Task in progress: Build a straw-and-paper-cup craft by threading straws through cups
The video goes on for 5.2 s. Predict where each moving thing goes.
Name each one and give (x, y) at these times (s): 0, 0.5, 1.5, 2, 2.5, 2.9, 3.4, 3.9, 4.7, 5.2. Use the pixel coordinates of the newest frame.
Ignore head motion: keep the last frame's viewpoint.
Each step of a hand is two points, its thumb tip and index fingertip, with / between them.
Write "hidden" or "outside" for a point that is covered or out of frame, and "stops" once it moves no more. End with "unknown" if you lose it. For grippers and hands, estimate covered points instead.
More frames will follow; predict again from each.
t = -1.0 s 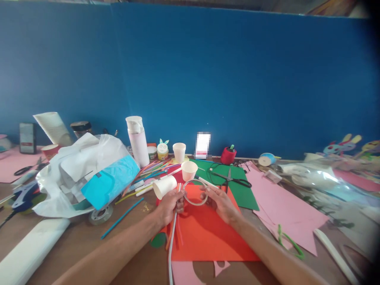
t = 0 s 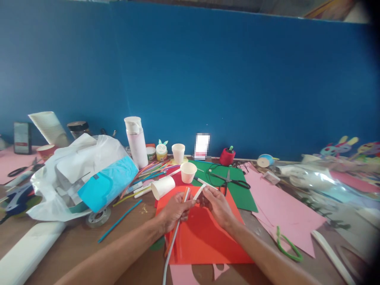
bundle of white, orange and red straws: (178, 227) (176, 224) (176, 224) (178, 225) (177, 223) (181, 224) (184, 223) (186, 224) (182, 222) (181, 223)
thin roll of white tape: (200, 193) (199, 196) (196, 191) (195, 197) (191, 196) (194, 196) stops
left hand: (196, 200)/(195, 202) (191, 195)/(186, 203) (186, 193)/(184, 191) (190, 193)/(185, 202) (187, 188)/(182, 197) (191, 190)/(186, 201) (195, 193)/(188, 201) (195, 193)/(187, 201) (189, 188)/(184, 199) (190, 190)/(187, 200)
right hand: (204, 188)/(201, 197) (208, 186)/(205, 187) (204, 194)/(200, 192) (195, 203)/(194, 205) (198, 207)/(194, 205) (199, 204)/(196, 205) (202, 203)/(201, 205) (204, 203)/(198, 203) (201, 199)/(197, 197) (202, 199)/(200, 200)

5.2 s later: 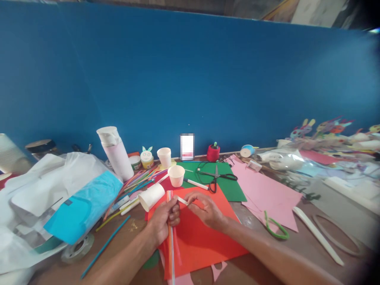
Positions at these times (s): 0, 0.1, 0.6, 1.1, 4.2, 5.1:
bundle of white, orange and red straws: (172, 234) (170, 235) (170, 236) (169, 235) (158, 263) (155, 261)
thin roll of white tape: (182, 200) (184, 201) (184, 202) (183, 205) (189, 204) (194, 214)
left hand: (178, 196)/(176, 207) (180, 197)/(179, 208) (187, 204)/(185, 202) (184, 202)/(180, 208) (185, 212)/(184, 213) (181, 201)/(183, 214)

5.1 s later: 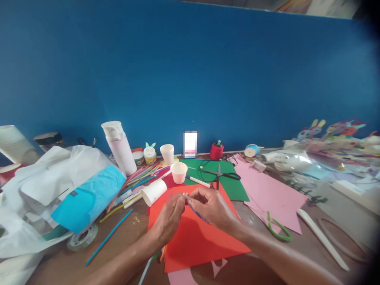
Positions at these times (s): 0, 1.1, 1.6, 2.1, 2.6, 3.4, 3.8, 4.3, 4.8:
bundle of white, orange and red straws: (157, 253) (157, 250) (154, 249) (155, 246) (160, 247) (160, 249) (160, 250) (160, 250) (168, 246)
thin roll of white tape: (197, 210) (189, 201) (186, 196) (184, 198) (182, 205) (186, 209) (185, 209) (182, 210) (185, 205)
left hand: (184, 196)/(186, 209) (182, 195)/(184, 208) (183, 197)/(189, 210) (187, 201)/(193, 220) (189, 209)/(192, 232) (190, 222)/(188, 246) (189, 225)/(187, 247) (188, 224)/(188, 247) (187, 210)/(201, 228)
right hand: (190, 198)/(190, 204) (192, 197)/(191, 199) (190, 195)/(190, 200) (190, 200)/(190, 200) (191, 208)/(185, 209) (194, 220)/(187, 219) (194, 225)/(185, 220) (193, 225)/(187, 221) (193, 213)/(191, 213)

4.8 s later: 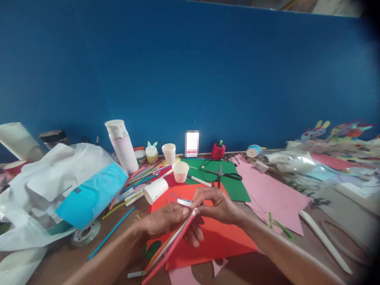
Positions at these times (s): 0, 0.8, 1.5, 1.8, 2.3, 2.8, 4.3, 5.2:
bundle of white, orange and red straws: (170, 243) (154, 248) (149, 224) (148, 226) (156, 232) (152, 236) (167, 243) (166, 238)
thin roll of white tape: (187, 203) (199, 206) (199, 206) (198, 207) (198, 204) (198, 205) (183, 206) (192, 197)
left hand: (190, 209)/(203, 227) (190, 199)/(191, 209) (187, 197)/(190, 205) (188, 196)/(191, 203) (187, 196)/(188, 208) (188, 198)/(188, 208) (187, 219)/(189, 231) (192, 209)/(193, 212)
right hand: (195, 212)/(193, 212) (192, 198)/(190, 203) (194, 194)/(193, 198) (193, 195)/(195, 200) (192, 196)/(194, 200) (192, 198)/(193, 200) (194, 218)/(188, 213) (193, 202)/(193, 204)

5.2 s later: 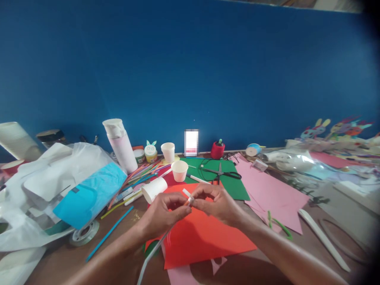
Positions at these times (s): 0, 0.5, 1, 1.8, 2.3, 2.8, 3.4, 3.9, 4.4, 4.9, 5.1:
bundle of white, orange and red straws: (164, 237) (163, 232) (168, 236) (170, 240) (174, 232) (171, 232) (171, 232) (165, 230) stops
thin roll of white tape: (190, 196) (199, 207) (190, 197) (184, 202) (198, 202) (197, 203) (196, 202) (188, 195) (193, 192) stops
left hand: (191, 208)/(191, 211) (189, 201)/(191, 210) (187, 204)/(188, 216) (184, 218)/(185, 233) (186, 199)/(190, 205) (186, 198)/(190, 205) (187, 197)/(190, 202) (183, 192)/(185, 199) stops
right hand: (191, 202)/(191, 203) (193, 200)/(188, 199) (192, 202)/(188, 199) (191, 218)/(186, 213) (190, 196)/(191, 199) (191, 197)/(186, 197) (189, 194)/(188, 200) (188, 195)/(185, 193) (192, 193)/(189, 193) (189, 197)/(186, 195) (187, 198)/(186, 196)

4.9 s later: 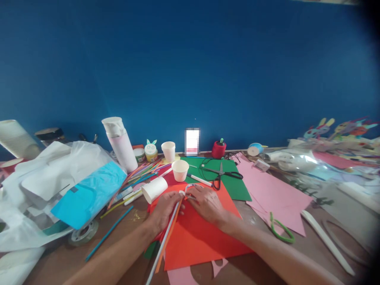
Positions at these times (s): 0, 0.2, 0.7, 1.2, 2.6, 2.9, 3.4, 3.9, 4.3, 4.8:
right hand: (190, 198)/(187, 195) (188, 199)/(187, 196) (206, 178)/(203, 179) (207, 179)/(207, 181) (204, 182)/(208, 184) stops

